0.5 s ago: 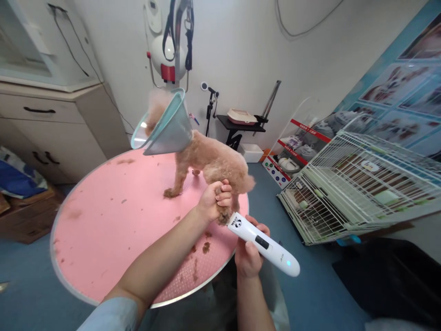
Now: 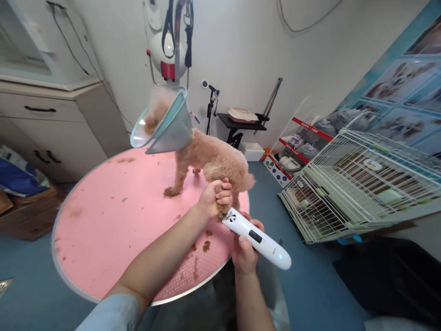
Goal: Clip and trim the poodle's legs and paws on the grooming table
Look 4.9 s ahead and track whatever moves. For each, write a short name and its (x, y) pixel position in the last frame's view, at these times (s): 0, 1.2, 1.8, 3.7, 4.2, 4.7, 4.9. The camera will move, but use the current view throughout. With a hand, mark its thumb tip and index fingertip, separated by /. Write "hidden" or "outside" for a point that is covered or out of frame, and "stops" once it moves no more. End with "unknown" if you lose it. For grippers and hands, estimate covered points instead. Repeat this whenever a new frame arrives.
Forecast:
white electric pet clipper: (256, 238) (257, 253) (259, 237) (245, 278) (245, 264) (243, 259) (238, 276)
apricot poodle wearing a cone: (208, 157) (207, 158) (213, 156) (199, 162) (196, 161) stops
left hand: (226, 185)/(225, 181) (227, 184)/(226, 180) (242, 185)/(244, 199) (249, 189)/(244, 201) unknown
right hand: (243, 236)/(251, 224) (240, 246)/(247, 229) (252, 238)/(251, 228) (231, 249)/(253, 245) (229, 251)/(244, 239) (232, 243)/(247, 236) (226, 254)/(239, 246)

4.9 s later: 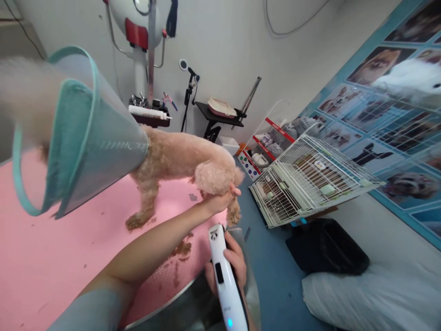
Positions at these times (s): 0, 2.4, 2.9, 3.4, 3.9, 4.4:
white electric pet clipper: (225, 279) hidden (245, 265) (263, 255) (267, 249) (267, 247)

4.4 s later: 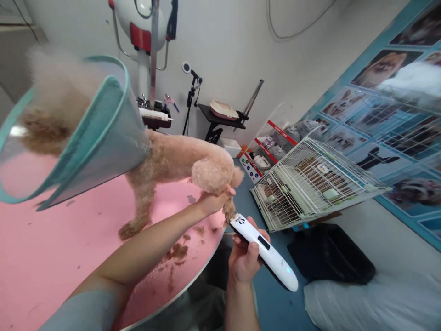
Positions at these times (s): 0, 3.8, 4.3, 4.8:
white electric pet clipper: (265, 251) (219, 262) (231, 269) (249, 278)
right hand: (254, 240)/(258, 232) (217, 249)/(215, 243) unknown

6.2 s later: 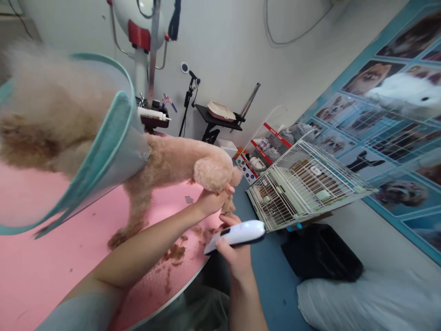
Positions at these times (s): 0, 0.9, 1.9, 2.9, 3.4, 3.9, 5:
white electric pet clipper: (236, 236) (264, 276) (240, 274) (231, 269) (263, 255) (215, 234) (245, 245)
apricot poodle wearing a cone: (172, 161) hidden (190, 159) (188, 164) (184, 165) hidden (174, 159)
right hand: (219, 236)/(221, 220) (245, 256)/(257, 247) (224, 250)/(244, 248) (229, 249)/(229, 245) (243, 243)/(246, 230) (217, 230)/(209, 228) (236, 243)/(238, 229)

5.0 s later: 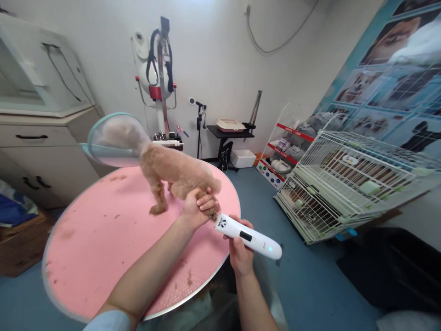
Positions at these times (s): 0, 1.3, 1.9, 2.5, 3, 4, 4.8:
white electric pet clipper: (248, 237) (243, 246) (238, 244) (244, 230) (239, 232) (242, 242) (234, 247)
apricot poodle wearing a cone: (176, 170) (183, 171) (187, 170) (189, 170) (190, 169) (188, 169) (197, 176)
left hand: (206, 192)/(208, 191) (208, 195)/(210, 194) (209, 197)/(209, 196) (205, 194)/(208, 192) (205, 195)/(203, 193) (208, 191)/(211, 195) (218, 207)/(217, 213)
right hand: (238, 236)/(242, 224) (223, 248)/(226, 230) (225, 247)/(223, 230) (239, 232)/(237, 222) (240, 229)/(236, 223) (229, 242)/(237, 228) (228, 246)/(229, 238)

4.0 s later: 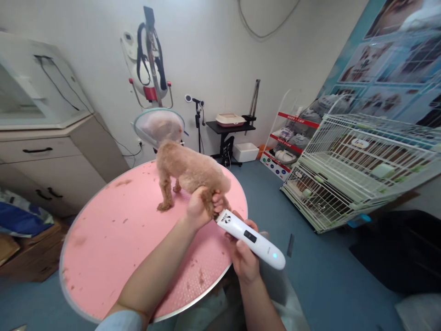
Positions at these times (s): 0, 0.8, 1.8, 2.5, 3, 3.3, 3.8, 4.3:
white electric pet clipper: (251, 239) (243, 244) (255, 267) (250, 272) (249, 271) (255, 267) (237, 280) (232, 275)
apricot poodle wearing a cone: (189, 168) (199, 175) (204, 170) stops
left hand: (211, 189)/(215, 193) (223, 204)/(223, 210) (229, 209)/(233, 211) (227, 209)/(232, 212) (228, 209)/(233, 212) (231, 207)/(235, 213) (232, 204)/(236, 212) (235, 204)/(237, 211)
right hand: (237, 240)/(245, 225) (237, 243)/(237, 235) (234, 255)/(248, 242) (229, 258)/(241, 245) (230, 258)/(234, 245) (236, 256)/(239, 244) (222, 262)/(238, 255) (219, 257)/(233, 257)

